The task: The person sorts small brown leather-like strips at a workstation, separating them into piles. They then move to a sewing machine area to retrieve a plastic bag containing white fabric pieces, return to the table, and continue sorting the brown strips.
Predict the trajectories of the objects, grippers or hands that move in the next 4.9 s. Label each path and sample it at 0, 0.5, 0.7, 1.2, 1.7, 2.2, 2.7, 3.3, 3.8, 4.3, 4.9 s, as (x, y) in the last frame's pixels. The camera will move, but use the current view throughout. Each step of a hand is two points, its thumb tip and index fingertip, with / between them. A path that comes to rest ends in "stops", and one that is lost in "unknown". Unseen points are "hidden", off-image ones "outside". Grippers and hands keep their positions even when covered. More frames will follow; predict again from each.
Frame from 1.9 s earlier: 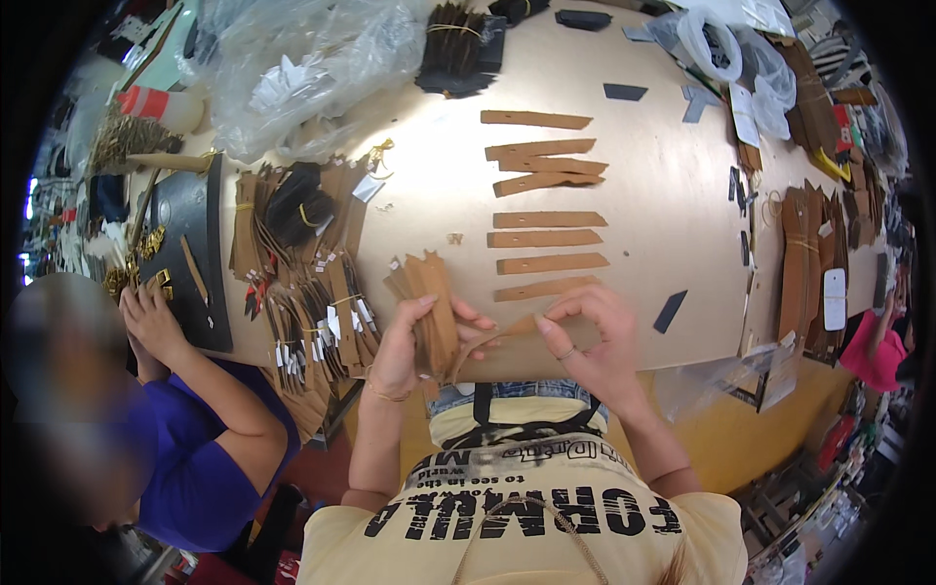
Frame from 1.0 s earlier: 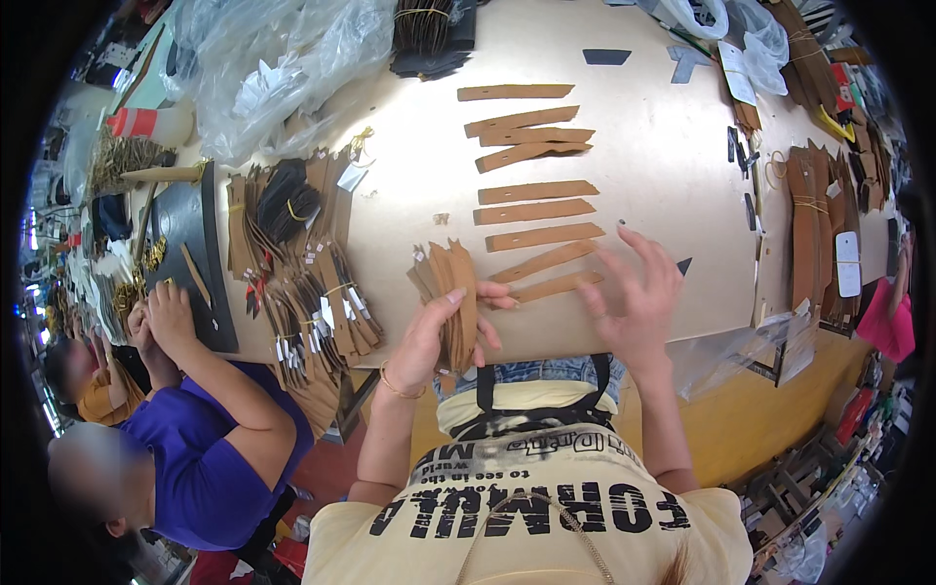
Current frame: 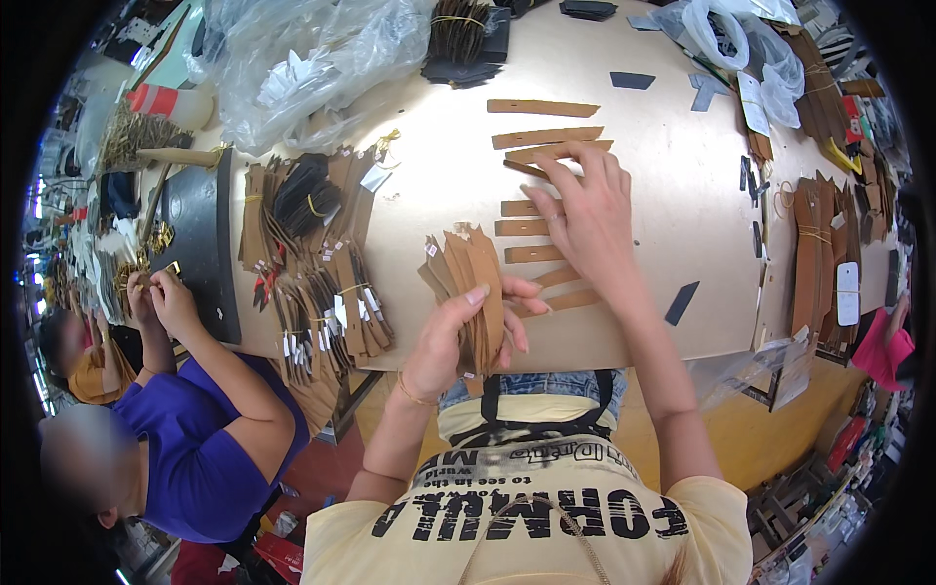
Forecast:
bunch of brown leather strips: (472, 292) (465, 291) (474, 294) (505, 301) (426, 260) (395, 249) (414, 240) (465, 269) (479, 292) (396, 293) (426, 298)
brown leather strip 10: hidden hidden hidden hidden (472, 204) (545, 94) (533, 115) stops
brown leather strip 11: hidden hidden hidden hidden hidden hidden hidden hidden (504, 311) (550, 339) (554, 331)
left hand: (475, 282)/(528, 293) (465, 281)/(522, 285) (471, 274)/(536, 271) (516, 300)/(549, 329) (407, 241)/(456, 237) (385, 236)/(427, 233) (396, 225)/(464, 211) (473, 270)/(529, 257) (489, 297)/(526, 311) (403, 296)/(445, 293) (424, 291)/(486, 277)
right hand: (542, 195)/(545, 169) (537, 176)/(541, 163) (553, 199)/(556, 178) (541, 291)/(535, 251) (521, 191)/(512, 165) (596, 87)/(596, 84) (584, 86)/(584, 56) (540, 193)/(537, 156) (540, 311)/(551, 292) (597, 345)/(599, 337) (524, 394)/(531, 335)

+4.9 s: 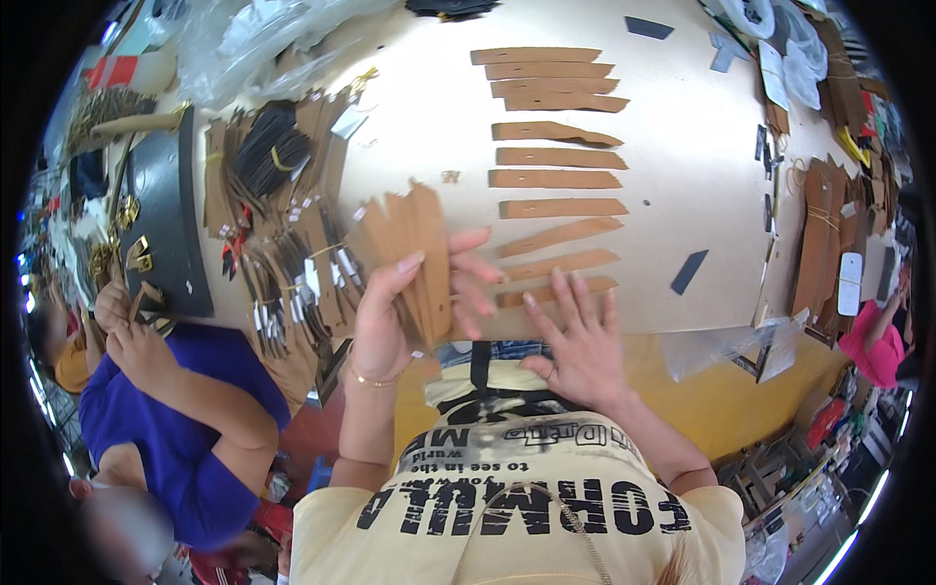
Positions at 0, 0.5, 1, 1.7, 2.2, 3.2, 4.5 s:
bunch of brown leather strips: (409, 260) (504, 298) (448, 243) (386, 220) (444, 231) (406, 281) (377, 237)
brown leather strip 12: hidden (538, 311) (537, 234) (534, 31) (517, 45) (543, 43) (543, 43)
left hand: (407, 254)/(480, 235) (517, 320)/(557, 322) (457, 247)/(507, 249) (386, 213)/(450, 192) (457, 231)/(522, 214) (413, 280)/(483, 266) (376, 207)/(424, 216)
right hand: (518, 361)/(525, 297) (574, 300)/(571, 248) (580, 202)/(588, 146) (579, 31)/(591, 0) (532, 82)/(542, 43) (614, 310)/(626, 296) (565, 15)/(581, 3)

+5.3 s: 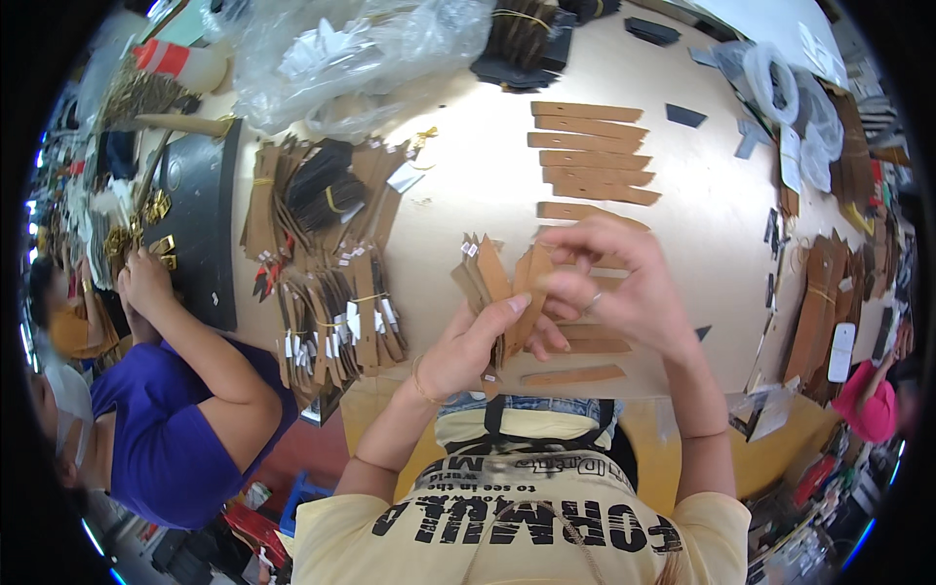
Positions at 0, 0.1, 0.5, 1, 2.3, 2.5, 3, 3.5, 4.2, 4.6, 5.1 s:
bunch of brown leather strips: (490, 292) (494, 302) (473, 305) (430, 310) (454, 307) (446, 307) (460, 308) (464, 307) (455, 309) (448, 309) (451, 294)
brown leather strip 1: (592, 159) (592, 159) (592, 159) (592, 159) (592, 159) (592, 159) (592, 159) (573, 174) (584, 189) (574, 248) (589, 227)
brown leather strip 2: (597, 175) (597, 175) (597, 175) (597, 175) (597, 175) (597, 175) (597, 175) (576, 191) (586, 204) (582, 259) (593, 245)
brown leather strip 3: (604, 193) (604, 193) (604, 193) (604, 193) (604, 193) (604, 193) (604, 193) (584, 206) (597, 221) (592, 270) (600, 260)
brown leather strip 4: (589, 214) (589, 214) (589, 214) (589, 214) (589, 214) (589, 214) (589, 214) (589, 214) (583, 232) (586, 252) (590, 276)
brown leather strip 5: (590, 238) (590, 238) (590, 238) (590, 238) (590, 238) (590, 238) (590, 238) (590, 238) (573, 241) (560, 291) (585, 291)
brown leather strip 6: (585, 261) (585, 261) (585, 261) (585, 261) (585, 261) (585, 261) (585, 261) (585, 261) (565, 258) (571, 279) (578, 301)
brown leather strip 7: (591, 287) (591, 287) (591, 287) (591, 287) (591, 287) (591, 287) (591, 287) (591, 287) (591, 287) (561, 313) (584, 317)
brown leather strip 8: (589, 310) (589, 310) (589, 310) (589, 310) (589, 310) (589, 310) (589, 310) (589, 310) (589, 310) (559, 329) (576, 332)
brown leather strip 10: (582, 142) (582, 142) (582, 142) (582, 142) (582, 142) (582, 142) hidden hidden hidden (571, 232) (579, 216)
brown leather strip 12: (589, 127) (589, 127) (589, 127) (589, 127) (589, 127) (589, 127) (571, 145) hidden hidden hidden hidden
brown leather strip 14: (585, 111) (585, 111) (585, 111) (585, 111) (585, 111) (585, 111) (577, 132) (576, 156) (579, 166) stops
brown leather strip 15: (526, 290) (531, 304) (574, 262) (593, 94) (583, 99) (584, 96) (596, 98) stops
left hand: (517, 290)/(558, 289) (523, 302)/(559, 302) (491, 301)/(532, 305) (429, 290)/(477, 289) (467, 293)/(514, 297) (460, 295)/(509, 298) (479, 297)/(525, 301) (482, 296)/(525, 301) (476, 302)/(522, 302) (467, 300)/(513, 301) (469, 277)/(514, 277)
right hand: (560, 272)/(555, 244) (558, 296)/(558, 271) (644, 232)/(650, 211) (637, 91)/(649, 68) (604, 97)/(611, 93) (606, 93)/(609, 85) (592, 175)/(592, 137) (602, 188)/(599, 164) (549, 246)/(552, 178) (537, 309)/(547, 235) (604, 181)/(613, 160)

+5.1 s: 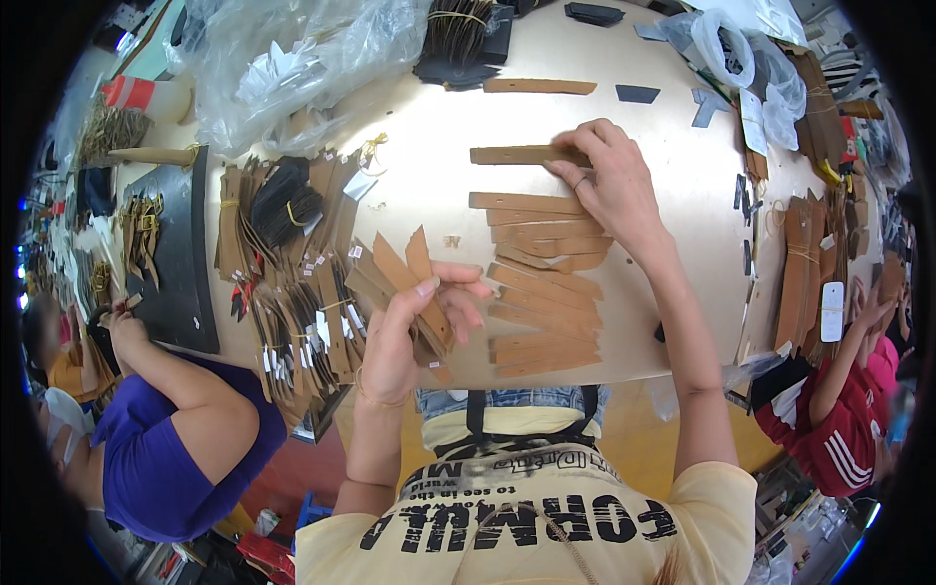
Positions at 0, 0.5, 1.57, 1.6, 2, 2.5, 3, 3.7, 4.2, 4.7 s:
bunch of brown leather strips: (409, 292) (507, 127) (394, 225) (397, 228) (388, 233) (473, 245) (482, 240) (455, 257) (412, 270) (407, 271)
brown leather strip 1: (541, 218) (541, 218) (541, 218) (541, 218) (541, 218) (541, 218) (541, 218) (541, 218) (541, 218) (518, 173)
brown leather strip 2: (547, 231) (547, 231) (547, 231) (547, 231) (547, 231) (547, 231) (547, 231) (538, 228) (536, 193) (520, 195)
brown leather strip 3: (560, 246) (560, 246) (560, 246) (560, 246) (560, 246) (560, 246) (560, 246) (560, 246) (542, 244) (534, 231)
brown leather strip 10: (526, 202) (526, 202) (526, 202) (526, 202) (526, 202) (530, 205) (526, 159) (529, 157) (529, 157) (509, 158)
brown leather strip 12: hidden (530, 174) (525, 159) (525, 159) (522, 155) (531, 132) (531, 132) (531, 132) (531, 132) (511, 137)
brown leather strip 14: (526, 155) (555, 154) (527, 115) (527, 111) (536, 105) stops
left hand: (424, 274)/(471, 270) (523, 128)/(536, 150) (409, 212)/(456, 206) (416, 214)/(462, 209) (411, 227)/(459, 222) (481, 248)/(507, 232) (488, 240)/(507, 211) (476, 255)/(506, 242) (440, 263)/(480, 241) (434, 262)/(474, 241)
right hand: (557, 166)/(564, 144) (568, 180)/(565, 169) (567, 128)/(571, 114) (564, 123)/(568, 113) (559, 162)/(563, 143) (563, 222)/(578, 199) (566, 166)/(577, 152) (564, 230)/(573, 216) (560, 245)/(568, 228) (525, 185)/(528, 131)

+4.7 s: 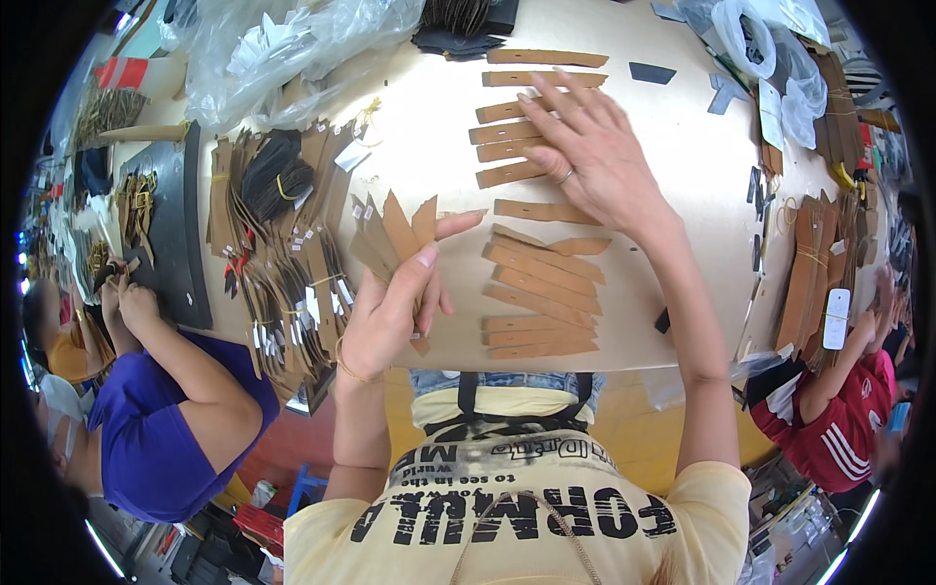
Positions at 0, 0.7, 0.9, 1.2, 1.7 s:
brown leather strip 1: (519, 148) (527, 130) (536, 130) stops
brown leather strip 2: (522, 171) (529, 150) stops
brown leather strip 3: (546, 212) (546, 212) (546, 212) (543, 211) (543, 174)
brown leather strip 10: (512, 132) (529, 112) stops
brown leather strip 12: (515, 110) (546, 93) stops
left hand: (425, 240)/(470, 218) (421, 238)/(467, 217) (419, 242)/(465, 219) (435, 242)/(475, 220) (447, 262)/(484, 232)
right hand: (528, 161)/(533, 104) (526, 189)/(539, 119) (536, 194)/(548, 126) (582, 220)/(587, 205) (563, 241)/(569, 222)

